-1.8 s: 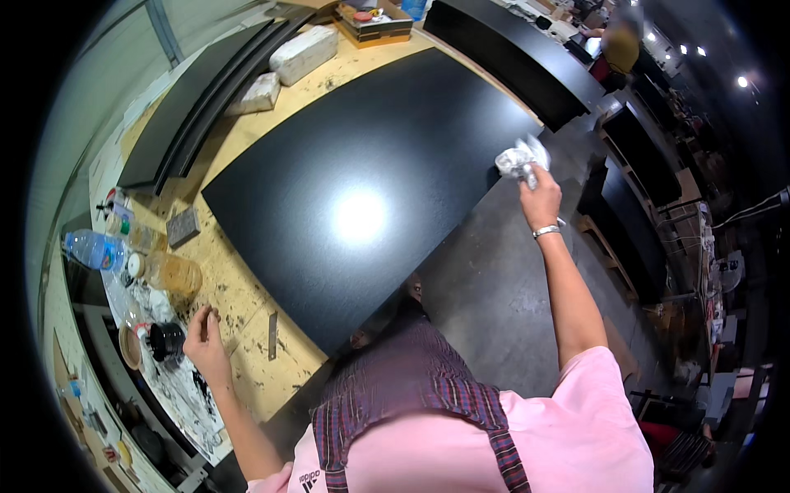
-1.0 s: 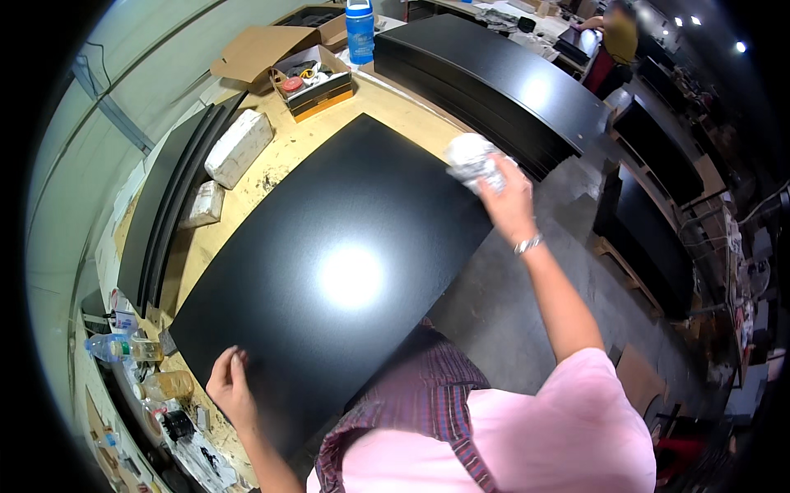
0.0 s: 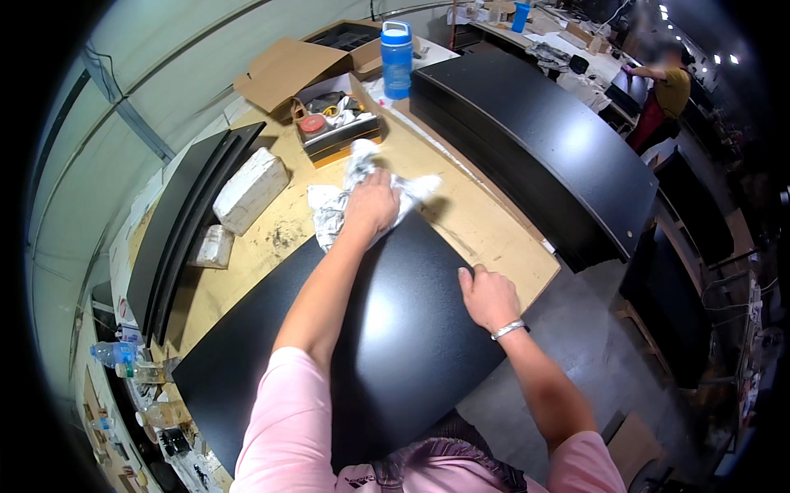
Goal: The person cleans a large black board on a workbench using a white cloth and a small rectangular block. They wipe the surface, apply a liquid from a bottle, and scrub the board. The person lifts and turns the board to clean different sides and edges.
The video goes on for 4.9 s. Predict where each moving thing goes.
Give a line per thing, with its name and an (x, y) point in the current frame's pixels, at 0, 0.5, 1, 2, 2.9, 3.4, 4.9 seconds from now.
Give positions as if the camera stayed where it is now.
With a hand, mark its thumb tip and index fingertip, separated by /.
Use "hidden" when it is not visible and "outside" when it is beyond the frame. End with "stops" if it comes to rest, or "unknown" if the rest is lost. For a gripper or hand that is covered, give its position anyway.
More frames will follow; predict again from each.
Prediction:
stained white cloth: (358, 197) (262, 253) (266, 276) (244, 317) (177, 385) (193, 406) (204, 449)
left hand: (405, 200)/(392, 177) (271, 227)/(269, 228) (317, 281)/(308, 258) (277, 312)/(273, 295) (191, 392)/(185, 379) (206, 417)/(197, 403) (214, 469)/(206, 467)
right hand: (462, 270)/(478, 282) (462, 266)/(476, 279) (469, 263)/(484, 274) (474, 254)/(491, 263) (479, 248)/(494, 255) (246, 335)/(234, 313) (180, 424)/(184, 427)

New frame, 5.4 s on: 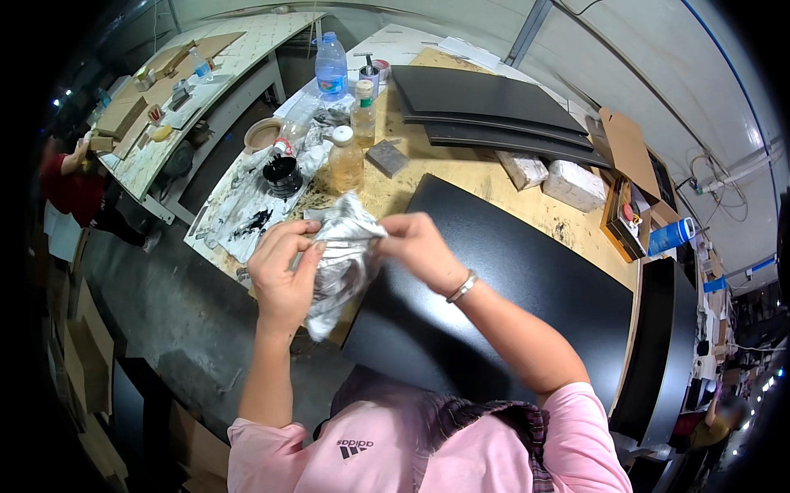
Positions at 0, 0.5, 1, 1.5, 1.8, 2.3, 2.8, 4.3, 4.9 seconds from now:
stained white cloth: (339, 256) (332, 282) (340, 283) (342, 260) (351, 254) (343, 270) (331, 286) (312, 262) (354, 226)
white-capped bottle of amber liquid: (346, 161) (346, 161) (346, 161) (346, 161) (346, 161) (346, 161) (349, 163) (328, 170) (342, 167)
left hand: (317, 245)/(307, 250) (301, 255)/(299, 262) (332, 287)/(329, 271) (305, 261)/(295, 247) (323, 273)/(318, 268) (324, 316)/(328, 308) (312, 281)/(325, 268) (279, 250)/(295, 236) (345, 216)/(362, 216)
right hand: (373, 247)/(363, 246) (359, 272)/(352, 267) (365, 256)/(350, 256) (358, 222)/(347, 217) (369, 214)/(361, 205) (379, 210)/(384, 205) (338, 176)/(353, 147) (338, 188)/(328, 158) (489, 198)/(503, 193)

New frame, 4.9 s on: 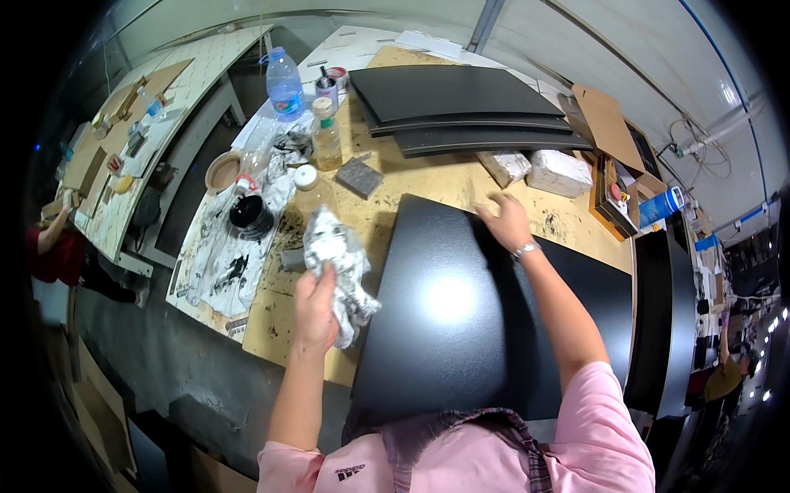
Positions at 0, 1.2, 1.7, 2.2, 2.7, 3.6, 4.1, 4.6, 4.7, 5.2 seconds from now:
stained white cloth: (338, 271) (416, 238) (459, 235) (603, 286) (578, 254) (493, 210) (489, 218) (483, 204) stops
large black board: (494, 308) (494, 308) (494, 308) (494, 308) (494, 308) (552, 332) (570, 352) (554, 359) (565, 367) (626, 357)
left hand: (327, 263)/(344, 258) (462, 280)/(462, 242) (523, 278)/(519, 237) (597, 339)/(612, 317) (588, 283)/(596, 260) (517, 226)/(513, 203) (515, 245)/(521, 225) (419, 194)/(426, 171) (360, 170)/(366, 153) (384, 265)/(387, 262)
right hand: (476, 207)/(490, 197) (501, 222)/(501, 238) (616, 327)/(629, 320) (615, 357)/(600, 367) (611, 354)/(595, 365) (583, 368)/(603, 353) (538, 404)/(550, 384) (552, 432)/(558, 414) (569, 435)/(573, 419) (677, 378)/(684, 380)

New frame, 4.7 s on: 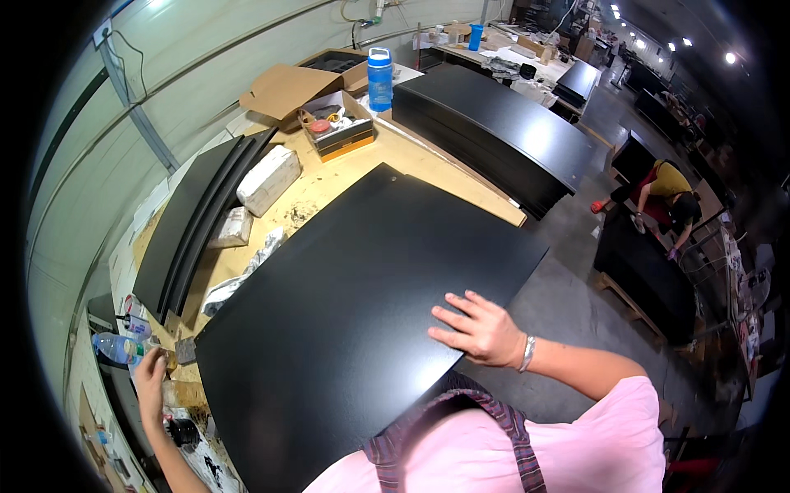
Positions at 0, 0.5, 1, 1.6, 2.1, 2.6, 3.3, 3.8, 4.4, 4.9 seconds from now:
large black board: (358, 314) (338, 247) (364, 240) (475, 203) (503, 151) (500, 140) (507, 142) (510, 121) stops
left hand: (161, 361)/(158, 347) (226, 384)/(231, 379) (341, 374)/(345, 375) (451, 299)/(447, 309) (499, 178)/(493, 184) (494, 157)/(488, 168) (501, 150)/(494, 164) (446, 180)/(447, 186) (308, 291)/(324, 300) (217, 308)/(200, 301)
right hand: (459, 337)/(433, 330) (342, 249)/(351, 239) (346, 161)/(345, 152) (536, 149)/(542, 153) (543, 122)/(549, 127) (542, 114)/(548, 118) (546, 114)/(551, 121) (543, 110)/(546, 108) (564, 137)/(561, 129) (517, 238)/(510, 230)

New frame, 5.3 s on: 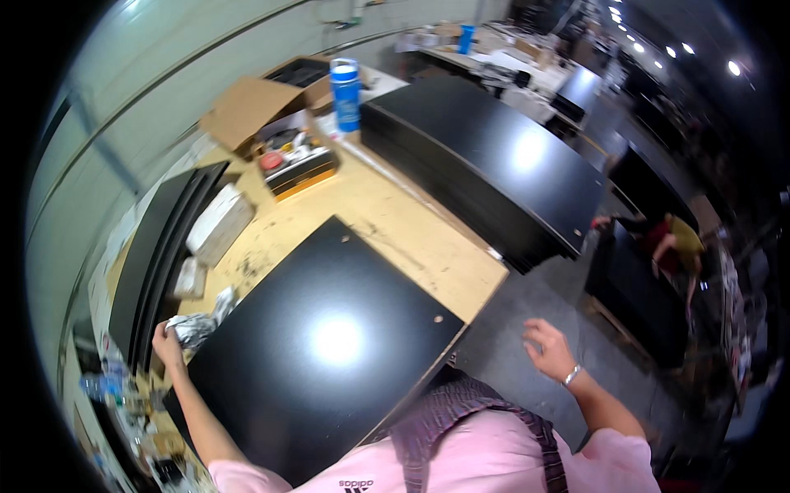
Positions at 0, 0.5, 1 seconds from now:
stained white cloth: (201, 322) (392, 179) (489, 197)
left hand: (170, 326)/(169, 321) (348, 146)/(355, 132) (477, 149)/(461, 144)
right hand: (528, 344)/(527, 337) (597, 207)/(602, 199) (574, 194)/(581, 180)

